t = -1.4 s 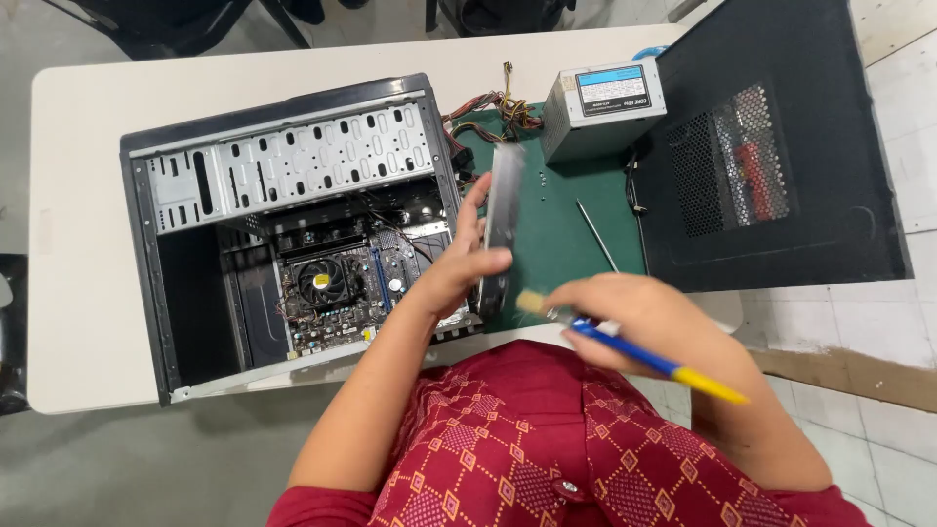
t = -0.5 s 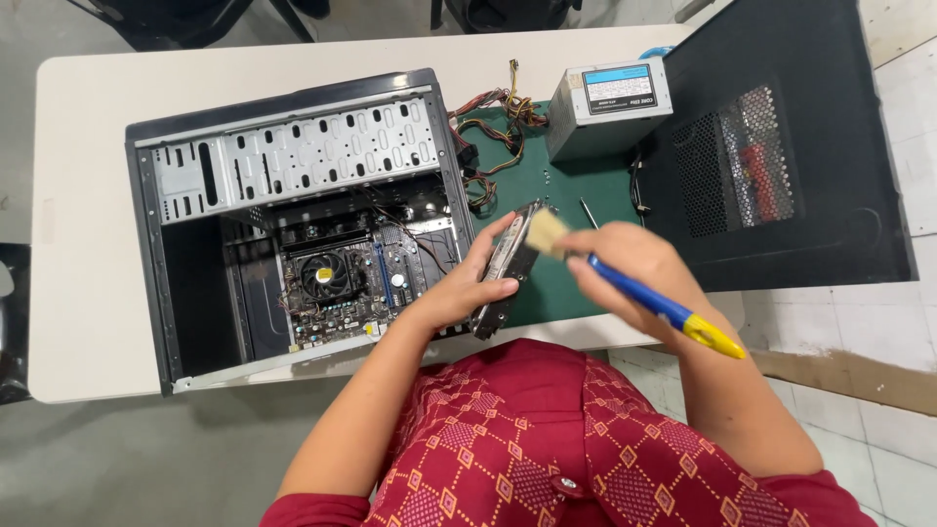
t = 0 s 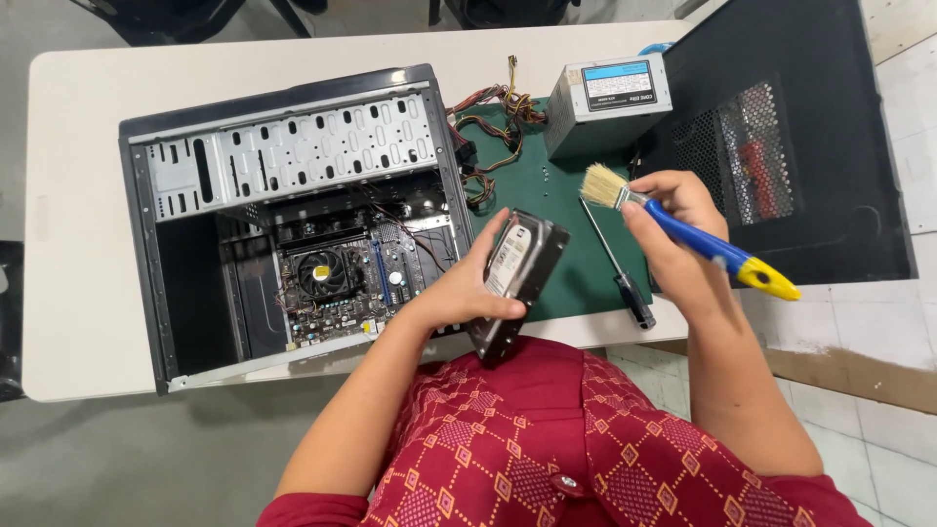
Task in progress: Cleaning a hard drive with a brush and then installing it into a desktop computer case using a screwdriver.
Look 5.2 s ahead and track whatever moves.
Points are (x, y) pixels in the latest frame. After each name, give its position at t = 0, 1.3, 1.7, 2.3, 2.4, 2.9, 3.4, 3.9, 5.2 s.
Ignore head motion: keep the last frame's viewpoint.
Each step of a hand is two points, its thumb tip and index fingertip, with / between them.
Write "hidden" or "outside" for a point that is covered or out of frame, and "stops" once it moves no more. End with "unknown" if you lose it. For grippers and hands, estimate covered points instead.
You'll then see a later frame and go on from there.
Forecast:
hard drive: (517, 284) (564, 265) (537, 238) (544, 242) (542, 244) (540, 242) (527, 234) stops
blue and yellow paintbrush: (688, 234) (686, 205) (631, 219) (609, 213) (623, 220) (607, 227) (606, 244) (602, 214) (616, 198)
left hand: (528, 315)/(507, 205) (543, 232)/(589, 240) (512, 206)/(543, 214) (526, 210)/(550, 227) (523, 220)/(547, 242) (521, 223)/(542, 243) (510, 203)/(545, 218) (507, 205)/(537, 216) (513, 205)/(548, 217)
right hand: (632, 203)/(640, 188) (651, 178)/(634, 180) (559, 238)/(554, 232) (556, 216)/(557, 213) (542, 240)/(542, 239) (527, 257)/(523, 249) (519, 248)/(525, 242) (533, 218)/(538, 218) (541, 232)/(548, 215)

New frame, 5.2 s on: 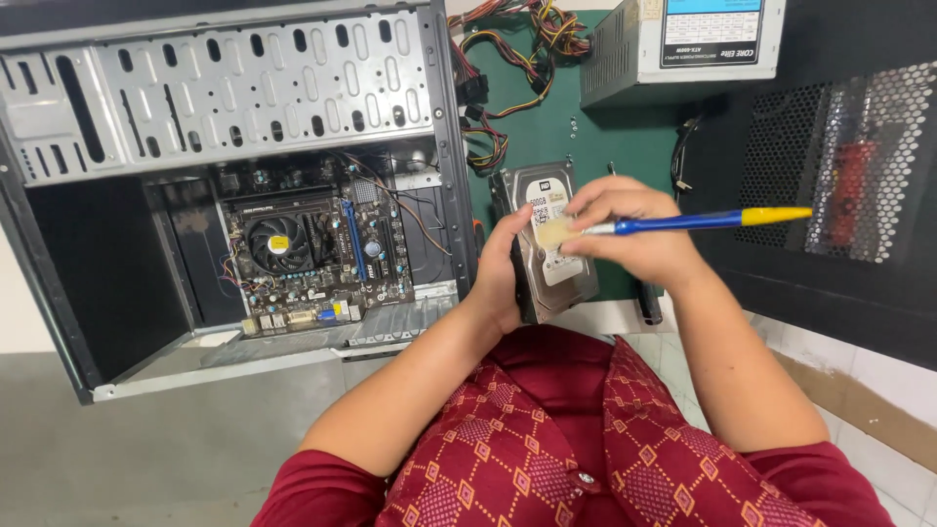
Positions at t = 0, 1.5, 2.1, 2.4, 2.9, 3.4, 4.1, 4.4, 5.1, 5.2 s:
hard drive: (546, 242) (580, 263) stops
blue and yellow paintbrush: (669, 224) (737, 238) (724, 260) (737, 266) (756, 290) (749, 273) (770, 294) (763, 280) (743, 279) (769, 260)
left hand: (530, 205)/(572, 218) (574, 328)/(602, 201) (572, 331)/(594, 198) stops
right hand: (561, 247)/(574, 227) (612, 293)/(649, 256) (638, 264)/(664, 258) (627, 278)/(657, 270) (622, 331)/(650, 311) (640, 285)/(664, 270) (623, 324)/(651, 305) (631, 305)/(656, 290) (617, 305)/(645, 288) (628, 297)/(655, 278)

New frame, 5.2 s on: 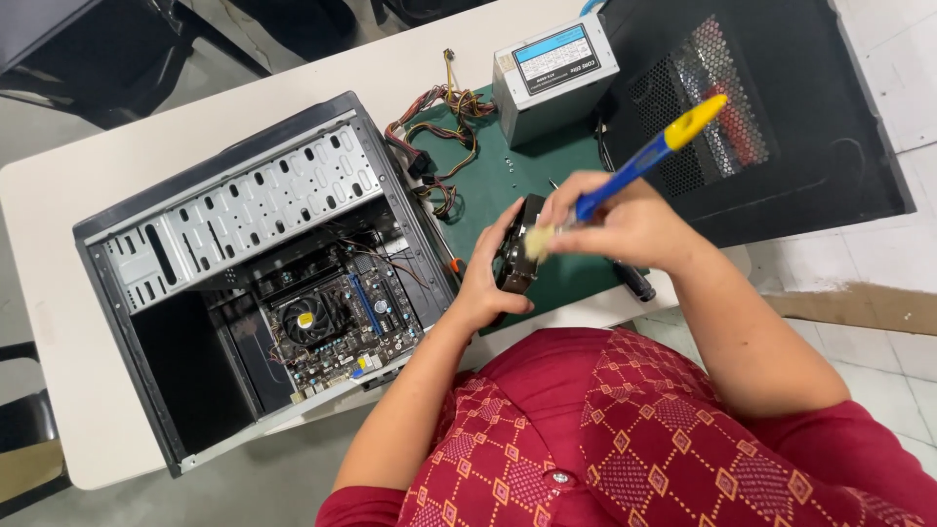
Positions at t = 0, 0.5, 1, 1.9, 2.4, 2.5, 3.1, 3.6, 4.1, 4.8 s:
hard drive: (520, 246) (526, 250) (527, 245) (549, 278) (502, 284) (498, 283) (486, 275) (482, 272) (489, 272) (491, 271)
blue and yellow paintbrush: (625, 176) (594, 199) (620, 164) (619, 197) (556, 180) (573, 169) (572, 239) (570, 254) (584, 244) (591, 228)
left hand: (537, 308)/(518, 197) (541, 310)/(525, 204) (547, 305)/(520, 201) (445, 232)/(491, 209) (455, 238)/(534, 235) (453, 235)/(529, 237) (448, 235)/(518, 234) (446, 229)/(518, 231) stops
right hand: (544, 245)/(554, 222) (547, 232)/(551, 219) (570, 210)/(578, 201) (598, 276)/(597, 225) (546, 216)/(556, 210) (555, 197)/(559, 198) (536, 252)/(527, 251) (542, 257)/(537, 254) (559, 250)/(557, 251) (561, 233)/(555, 226)

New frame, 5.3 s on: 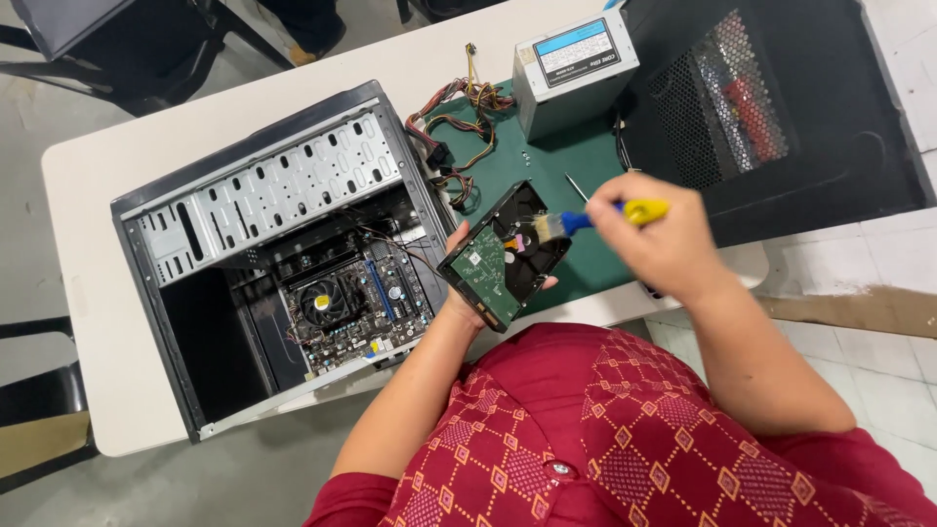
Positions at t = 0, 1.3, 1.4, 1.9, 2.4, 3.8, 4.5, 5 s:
hard drive: (505, 255) (506, 255) (509, 255) (508, 253) (506, 252) (487, 184) (412, 204) (399, 219)
blue and yellow paintbrush: (597, 218) (539, 259) (544, 288) (544, 274) (541, 270) (546, 254) (573, 380) (578, 393)
left hand: (469, 216)/(530, 214) (480, 221)/(525, 225) (480, 222)/(527, 226) (480, 222)/(520, 237) (473, 220)/(511, 230) (444, 154)/(494, 149) (366, 198)/(413, 187) (339, 210)/(387, 175)
right hand: (591, 203)/(590, 209) (541, 275)/(531, 273) (542, 288)/(534, 293) (542, 278)/(531, 280) (546, 278)/(535, 278) (515, 252)/(498, 246) (546, 365)/(512, 358) (542, 366)/(521, 374)

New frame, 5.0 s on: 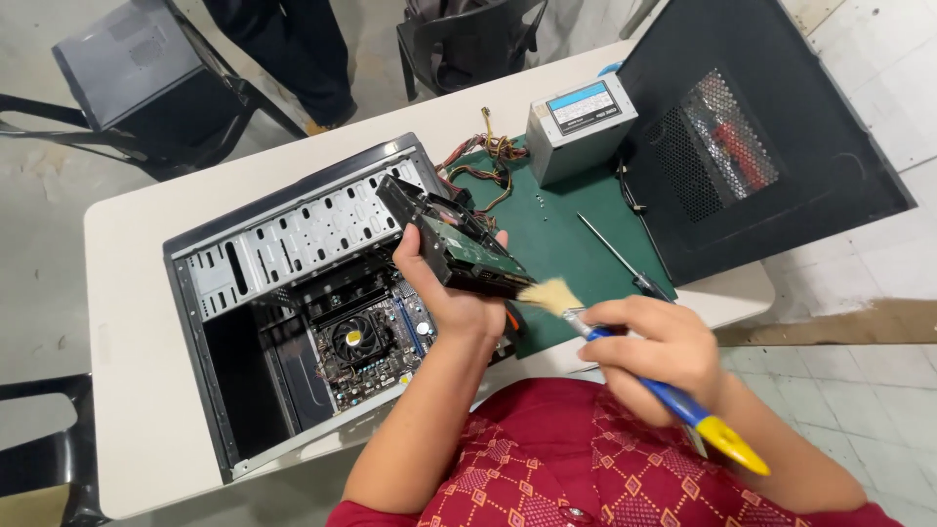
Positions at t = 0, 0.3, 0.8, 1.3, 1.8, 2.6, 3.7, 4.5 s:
hard drive: (454, 240) (465, 250) (480, 284) (494, 309) (499, 311) (526, 324) (420, 318) (486, 272)
blue and yellow paintbrush: (641, 375) (644, 317) (605, 330) (600, 314) (588, 326) (601, 302) (572, 280) (572, 280)
left hand: (408, 228)/(438, 206) (411, 237)/(455, 211) (441, 261)/(485, 255) (467, 280)/(523, 276) (462, 287)/(510, 277) (549, 377)/(522, 270) (417, 321)/(437, 303) (427, 267)/(418, 254)
right hand: (605, 352)/(585, 363) (609, 299)/(586, 308) (565, 324)/(546, 332) (568, 308)/(545, 312) (554, 331)/(540, 339) (548, 320)/(545, 325) (549, 277)/(535, 257) (497, 324)/(492, 240)

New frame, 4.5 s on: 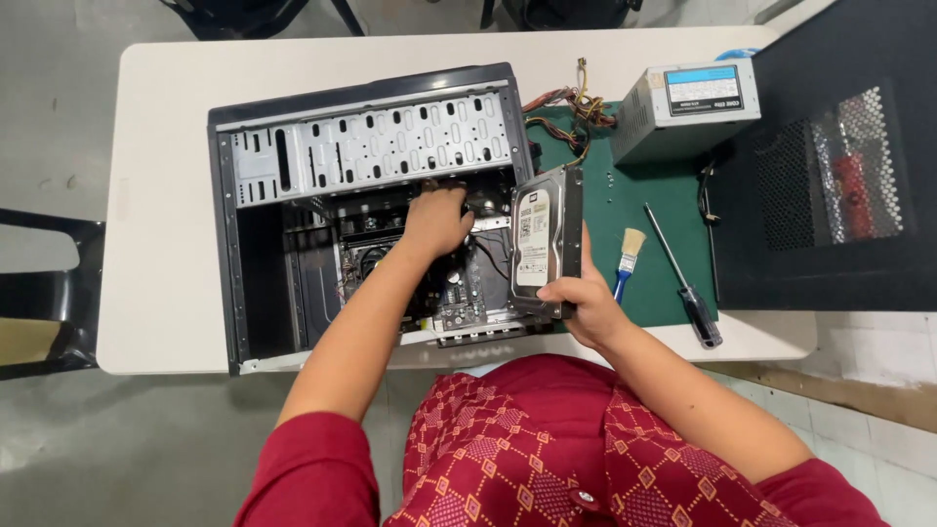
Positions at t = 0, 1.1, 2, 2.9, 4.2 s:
hard drive: (546, 242) (460, 233) (441, 220) (430, 198) hidden
left hand: (471, 216)/(463, 199) (445, 260)/(441, 221) (431, 245)/(431, 226) (432, 218)/(416, 202) (432, 198)/(420, 210)
right hand: (542, 300)/(560, 209) (453, 260)/(456, 192) (427, 233)/(442, 182) (427, 194)/(438, 181) (544, 196)/(537, 172)

